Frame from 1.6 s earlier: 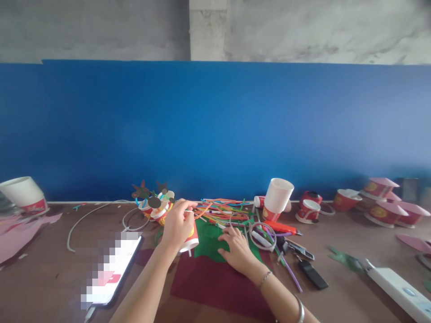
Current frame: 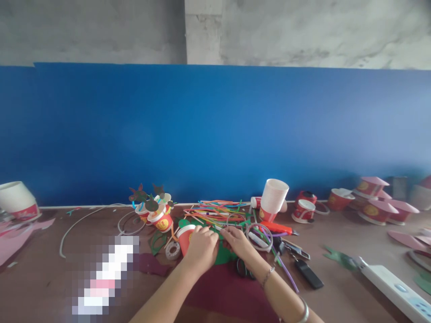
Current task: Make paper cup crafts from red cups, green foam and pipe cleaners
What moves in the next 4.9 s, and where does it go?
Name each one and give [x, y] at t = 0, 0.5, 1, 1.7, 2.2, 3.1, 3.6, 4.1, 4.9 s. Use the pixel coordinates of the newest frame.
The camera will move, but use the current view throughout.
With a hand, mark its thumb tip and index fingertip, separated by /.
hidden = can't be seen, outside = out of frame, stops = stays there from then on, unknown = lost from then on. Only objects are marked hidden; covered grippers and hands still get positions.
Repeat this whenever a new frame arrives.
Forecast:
thin white tape roll: [259, 238] [259, 238] [258, 239] [245, 220] [229, 223] [227, 225] [229, 224] [228, 224] [226, 228]
left hand: [216, 239]/[217, 246] [212, 235]/[212, 240] [213, 234]/[212, 235] [216, 225]/[212, 229] [216, 230]/[222, 222] [218, 232]/[221, 226] [217, 232]/[221, 235] [218, 229]/[220, 225] [217, 233]/[221, 235]
right hand: [220, 230]/[222, 238] [223, 237]/[224, 244] [257, 238]/[253, 241] [244, 221]/[242, 222] [228, 229]/[227, 232] [227, 232]/[226, 233] [225, 232]/[220, 232] [226, 231]/[219, 229] [225, 233]/[225, 241]

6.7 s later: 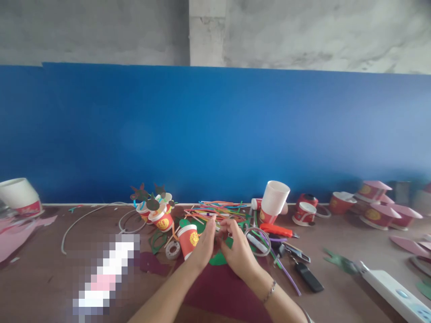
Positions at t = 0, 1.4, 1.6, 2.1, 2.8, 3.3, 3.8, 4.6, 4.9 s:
left hand: [214, 219]/[219, 221] [217, 232]/[219, 243] [217, 233]/[218, 244] [217, 230]/[217, 242] [220, 229]/[220, 235] [215, 223]/[214, 231] [218, 227]/[218, 234] [219, 228]/[220, 236] [216, 226]/[215, 233]
right hand: [223, 238]/[221, 227] [226, 236]/[223, 242] [226, 236]/[223, 241] [225, 234]/[223, 240] [222, 234]/[228, 243] [223, 232]/[221, 225] [222, 230]/[224, 242] [223, 231]/[225, 242] [230, 235]/[234, 247]

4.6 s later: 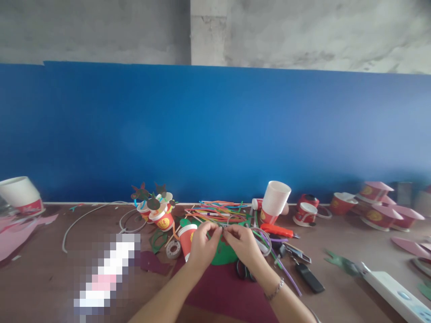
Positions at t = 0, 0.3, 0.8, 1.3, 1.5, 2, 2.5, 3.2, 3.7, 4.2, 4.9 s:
red paper cup with green foam and orange pipe cleaners: [188, 240] [188, 240] [188, 240] [194, 250] [202, 252] [219, 281] [220, 285] [214, 275] [191, 244] stops
white glue stick: [262, 246] hidden hidden hidden hidden hidden hidden hidden hidden [251, 238] [232, 233]
small dark foam piece: [223, 228] [223, 230] [222, 232] [230, 224] [231, 222] [233, 219] [231, 221] [238, 218] [224, 227] [220, 227] [215, 228]
left hand: [220, 227]/[220, 236] [216, 226]/[215, 233] [219, 232]/[220, 239] [195, 221]/[199, 221] [206, 225]/[212, 222] [230, 262]/[240, 265] [231, 263]/[239, 267] [219, 245]/[226, 247] [223, 232]/[223, 235] [218, 230]/[217, 237] [214, 228]/[215, 233]
right hand: [224, 231]/[225, 242] [230, 235]/[234, 247] [228, 238]/[223, 236] [231, 230]/[229, 231] [234, 225]/[234, 227] [235, 221]/[236, 223] [233, 222]/[234, 227] [240, 217]/[239, 219] [227, 229]/[224, 229] [255, 234]/[253, 239] [230, 231]/[225, 234]

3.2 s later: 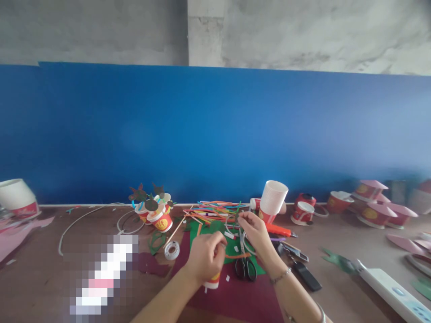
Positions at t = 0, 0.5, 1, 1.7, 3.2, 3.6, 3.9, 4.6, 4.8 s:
red paper cup with green foam and orange pipe cleaners: [212, 275] [189, 245] [188, 244] [186, 245] [199, 258] [205, 262] [207, 266] [218, 284] [218, 285]
white glue stick: hidden hidden [249, 237] [230, 233] [247, 233] hidden hidden hidden hidden
small dark foam piece: [236, 218] [222, 227] [219, 227] [213, 228] hidden [217, 228] [221, 230] [230, 220] [228, 223]
left hand: [218, 245]/[224, 247] [221, 232]/[221, 235] [216, 230]/[215, 238] [212, 228]/[213, 233] [205, 227]/[207, 232] [212, 230]/[214, 234] [218, 234]/[219, 238] [235, 271]/[233, 278] [235, 269]/[233, 277]
right hand: [238, 217]/[237, 219] [226, 229]/[223, 229] [253, 233]/[251, 239] [228, 231]/[223, 234] [250, 234]/[246, 231] [232, 230]/[227, 227] [228, 236]/[222, 235] [233, 222]/[231, 222] [231, 224]/[228, 224]

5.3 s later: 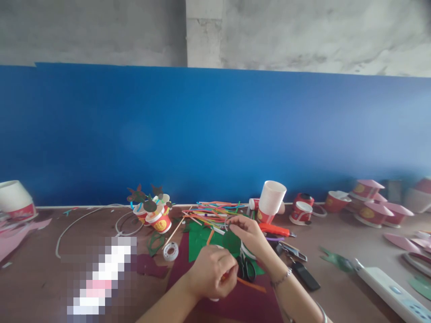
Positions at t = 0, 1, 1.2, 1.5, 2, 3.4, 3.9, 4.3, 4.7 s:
red paper cup with green foam and orange pipe cleaners: [215, 288] [212, 284] [202, 267] [188, 256] [182, 245] [185, 247] stops
thin white tape roll: [253, 245] [253, 245] [253, 245] [253, 245] [253, 245] [253, 245] [250, 243] [247, 239] [244, 236]
white glue stick: hidden hidden hidden hidden [250, 240] [250, 240] [242, 232] [239, 233] [237, 231]
left hand: [234, 267]/[233, 275] [231, 259]/[229, 267] [214, 235]/[214, 243] [195, 227]/[196, 232] [212, 239]/[214, 243] [220, 232]/[217, 235] [217, 237]/[219, 235] stops
right hand: [229, 225]/[227, 225] [228, 222]/[226, 217] [232, 219]/[228, 216] [232, 249]/[225, 252] [221, 249]/[220, 244] [256, 240]/[253, 240] [247, 239]/[247, 240] [244, 240]/[242, 241] [242, 236]/[242, 240]

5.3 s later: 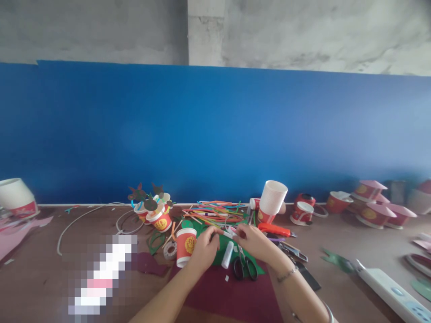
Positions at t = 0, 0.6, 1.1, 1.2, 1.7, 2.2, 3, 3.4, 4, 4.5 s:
thin white tape roll: [232, 231] [229, 229] [227, 231] [226, 231] [228, 233] [244, 232] [255, 247] stops
left hand: [217, 235]/[223, 235] [220, 236]/[223, 228] [220, 236]/[219, 239] [221, 235]/[220, 239] [219, 234]/[218, 240] [216, 227]/[216, 232] [214, 222]/[221, 226] [209, 220]/[214, 213] stops
right hand: [237, 235]/[240, 240] [230, 235]/[229, 238] [228, 236]/[228, 242] [229, 237]/[228, 243] [223, 235]/[226, 240] [242, 233]/[239, 237] [226, 228]/[228, 235] [217, 229]/[217, 236] [215, 231]/[214, 234] [215, 232]/[211, 232]

